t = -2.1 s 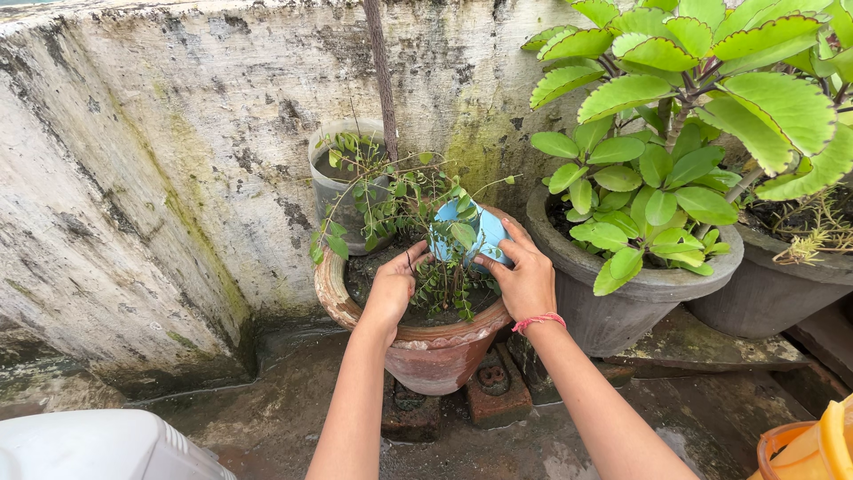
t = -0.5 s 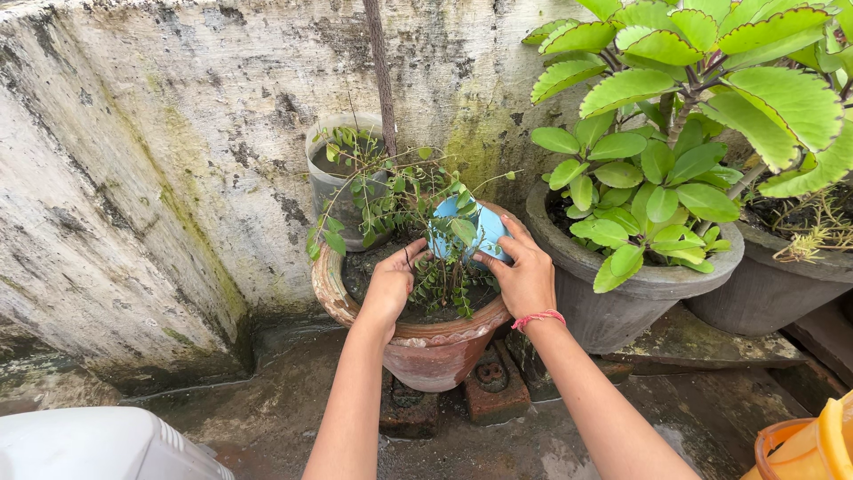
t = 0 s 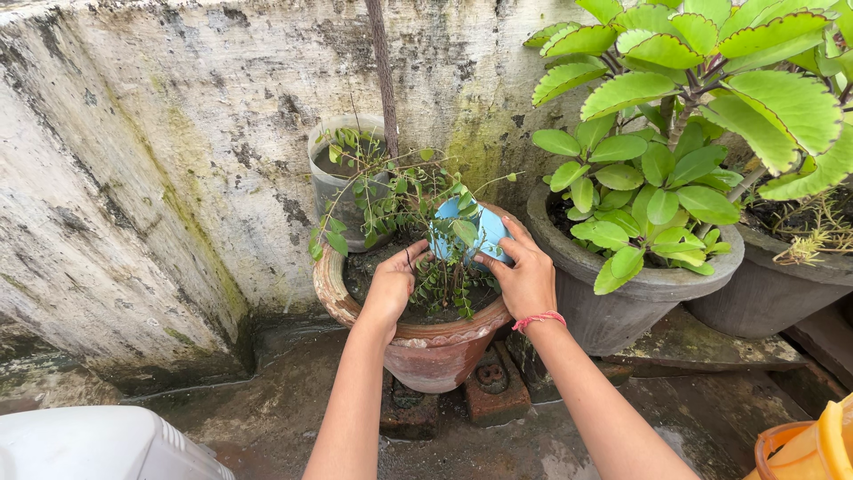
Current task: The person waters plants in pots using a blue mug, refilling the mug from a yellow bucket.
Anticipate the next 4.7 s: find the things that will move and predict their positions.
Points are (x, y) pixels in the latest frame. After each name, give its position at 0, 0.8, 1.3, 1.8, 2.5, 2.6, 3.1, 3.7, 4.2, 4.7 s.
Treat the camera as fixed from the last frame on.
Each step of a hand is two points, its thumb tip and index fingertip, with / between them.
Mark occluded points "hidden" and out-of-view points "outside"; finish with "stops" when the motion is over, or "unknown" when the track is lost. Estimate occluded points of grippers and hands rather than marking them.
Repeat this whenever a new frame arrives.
left hand: (411, 287)/(425, 243) (411, 288)/(425, 243) (410, 288)/(426, 242) (408, 289)/(423, 244) (406, 289)/(421, 244) (406, 289)/(421, 245) (408, 289)/(423, 244) (409, 290)/(424, 245) (402, 275)/(393, 238) (572, 312)/(559, 288)

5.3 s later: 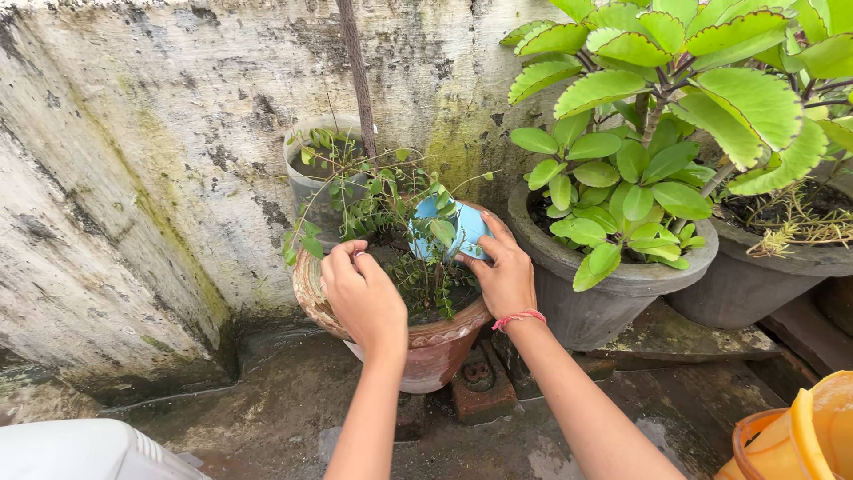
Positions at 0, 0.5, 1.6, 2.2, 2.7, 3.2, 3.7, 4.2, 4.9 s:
left hand: (368, 252)/(369, 244) (383, 255)/(395, 244) (384, 249)/(385, 239) (385, 248)/(393, 240) (385, 249)/(396, 240) (386, 251)/(397, 242) (390, 253)/(400, 242) (392, 262)/(401, 244) (396, 265)/(411, 251)

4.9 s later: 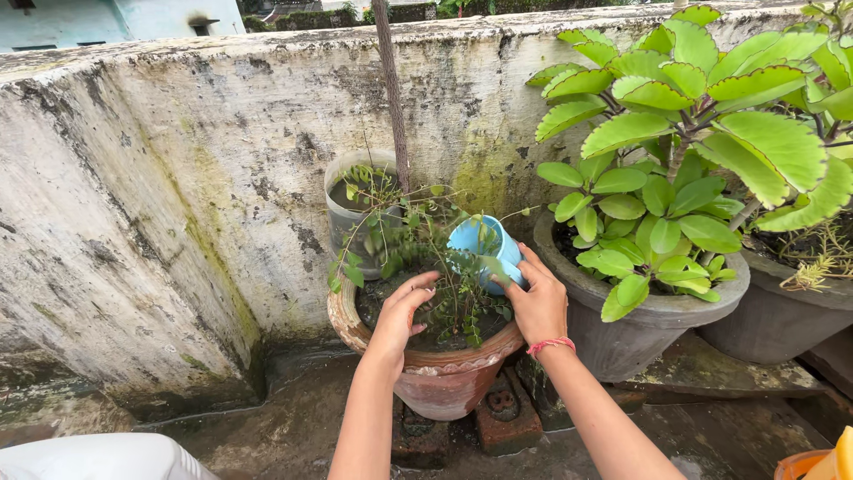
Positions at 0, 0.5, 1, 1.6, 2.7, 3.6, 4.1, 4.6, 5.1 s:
left hand: (427, 294)/(441, 280) (426, 319)/(445, 287) (420, 279)/(431, 275) (416, 275)/(433, 274) stops

